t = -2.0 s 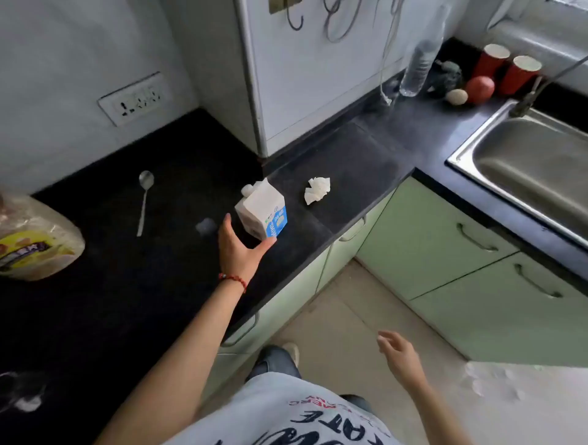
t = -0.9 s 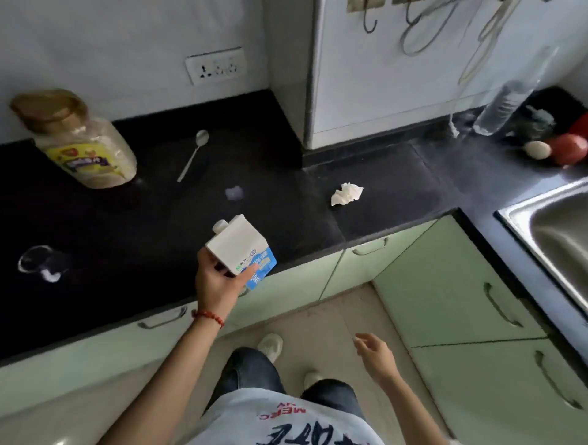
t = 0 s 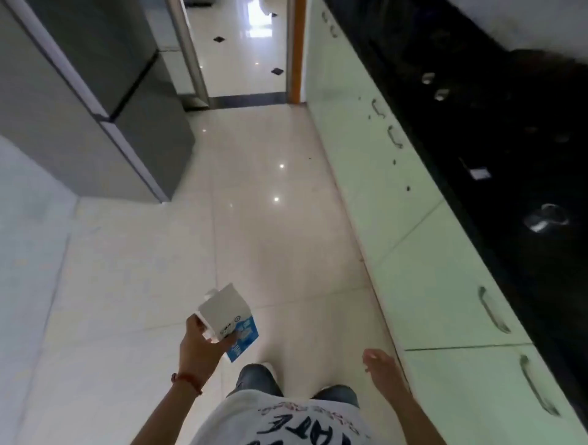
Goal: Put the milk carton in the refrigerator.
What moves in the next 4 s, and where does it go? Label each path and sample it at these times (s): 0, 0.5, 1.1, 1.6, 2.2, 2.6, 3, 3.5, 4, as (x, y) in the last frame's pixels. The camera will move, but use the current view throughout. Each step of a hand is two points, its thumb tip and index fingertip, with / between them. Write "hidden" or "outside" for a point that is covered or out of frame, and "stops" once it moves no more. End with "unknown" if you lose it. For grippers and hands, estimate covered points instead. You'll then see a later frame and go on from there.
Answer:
white and blue milk carton: (229, 321) (125, 290) (64, 192) (1, 113) outside outside (11, 63) (64, 18) outside
gray upper refrigerator door: (99, 48) (99, 48) (99, 48) (99, 48) outside outside outside outside outside
left hand: (237, 333)/(210, 315) (138, 297)/(107, 299) (78, 196)/(48, 205) (13, 117)/outside (6, 79)/outside (7, 69)/outside (21, 70)/outside (76, 28)/(54, 15) outside
right hand: (364, 358)/(362, 354) (268, 264)/(271, 272) (185, 157)/(186, 162) (100, 93)/(105, 96) (14, 7)/outside (20, 8)/outside (57, 5)/outside outside outside

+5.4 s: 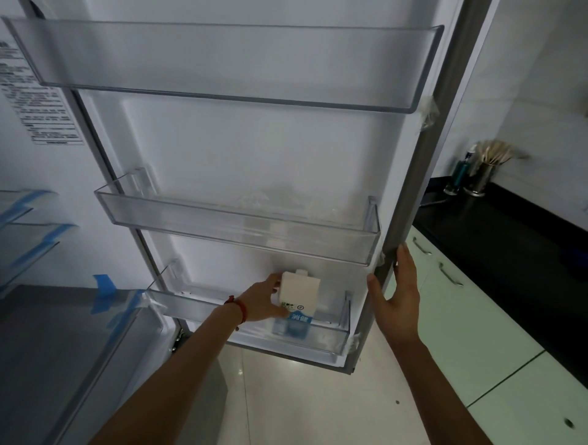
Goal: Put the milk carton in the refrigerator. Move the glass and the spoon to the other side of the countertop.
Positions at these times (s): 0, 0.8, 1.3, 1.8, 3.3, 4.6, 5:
white and blue milk carton: (298, 301) (277, 327) (277, 327) hidden hidden hidden hidden
gray upper refrigerator door: (262, 170) (265, 188) (280, 237) (59, 330) outside hidden hidden
left hand: (289, 314)/(286, 278) (265, 333)/(254, 338) (199, 396)/(187, 378) outside outside unknown
right hand: (369, 272)/(401, 242) (370, 322)/(396, 283) (376, 403)/(372, 365) outside outside unknown

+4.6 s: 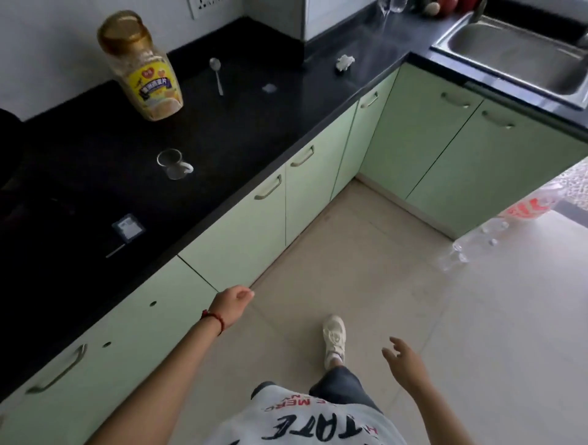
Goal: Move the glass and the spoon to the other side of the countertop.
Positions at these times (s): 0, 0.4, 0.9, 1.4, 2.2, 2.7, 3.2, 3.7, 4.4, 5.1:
small clear glass with handle: (173, 164) (173, 164) (173, 164) (173, 164) (190, 146) (212, 138) (208, 138) (221, 240) outside outside
long metal spoon: (218, 75) (218, 75) (218, 75) (218, 75) (218, 75) (218, 86) (214, 103) (204, 179) (207, 389) outside
left hand: (252, 292)/(252, 294) (276, 259)/(275, 264) (244, 192)/(244, 190) (192, 161)/(190, 170) (201, 146)/(211, 144) (223, 139)/(231, 137) (220, 140)/(227, 134) (238, 237)/(247, 226) outside outside
right hand: (382, 351)/(389, 340) (396, 244)/(398, 239) (328, 167)/(326, 166) (296, 122)/(290, 120) (233, 63)/(231, 63) (215, 64)/(210, 54) (207, 71)/(206, 74) (176, 141)/(177, 146) (159, 391)/(164, 395) outside

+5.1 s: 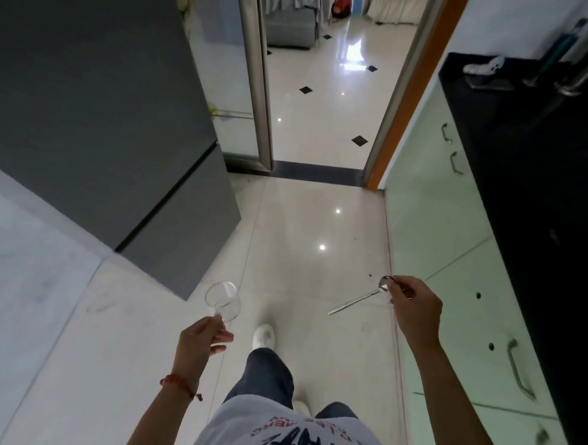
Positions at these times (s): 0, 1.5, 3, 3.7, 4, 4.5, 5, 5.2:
small clear glass with handle: (223, 301) (379, 75) (555, 85) outside outside stops
long metal spoon: (360, 298) (427, 109) (542, 108) (561, 104) (565, 102) outside outside outside
left hand: (219, 315)/(230, 327) (373, 77)/(375, 82) (547, 82)/(541, 85) (587, 101)/(581, 105) (587, 103)/(579, 112) (549, 100)/(556, 101) (533, 105)/(547, 103) (533, 105)/(547, 103)
right hand: (387, 281)/(385, 281) (451, 98)/(449, 96) (577, 105)/(583, 104) outside outside outside outside outside

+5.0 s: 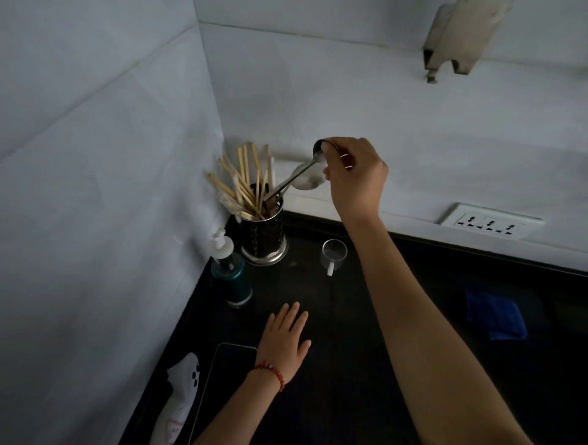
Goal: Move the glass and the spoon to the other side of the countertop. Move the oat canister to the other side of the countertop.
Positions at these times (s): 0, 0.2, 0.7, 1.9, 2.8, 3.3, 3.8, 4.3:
long metal spoon: (294, 176) (284, 186) (278, 205) hidden hidden hidden hidden hidden
left hand: (308, 334)/(305, 304) (308, 333)/(305, 303) (308, 334)/(305, 304) outside outside outside outside outside
right hand: (329, 146)/(324, 143) (294, 159)/(294, 156) (285, 204)/(287, 196) outside unknown

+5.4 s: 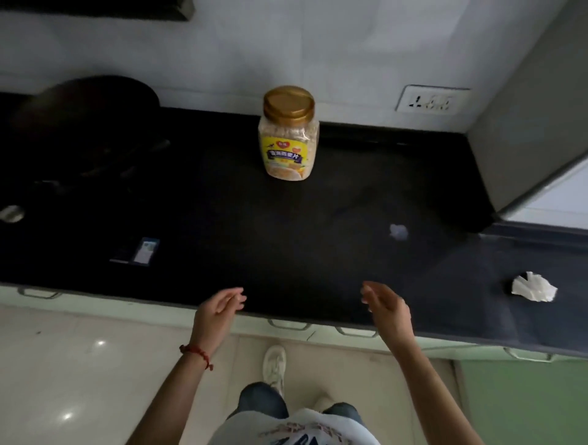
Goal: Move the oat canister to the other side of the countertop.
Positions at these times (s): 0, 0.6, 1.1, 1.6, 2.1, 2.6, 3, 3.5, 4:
oat canister with gold lid: (288, 136) (288, 136) (289, 135) (290, 161) (286, 185) (201, 274) outside outside outside
left hand: (238, 296)/(247, 290) (259, 170)/(249, 157) (281, 160)/(270, 134) (280, 192)/(270, 160) (278, 182)/(265, 189) (187, 284)/(183, 290) outside outside outside
right hand: (366, 288)/(361, 286) (311, 168)/(328, 155) (293, 159)/(311, 133) (294, 185)/(311, 159) (296, 179)/(298, 185) (214, 257)/(215, 247) outside outside outside

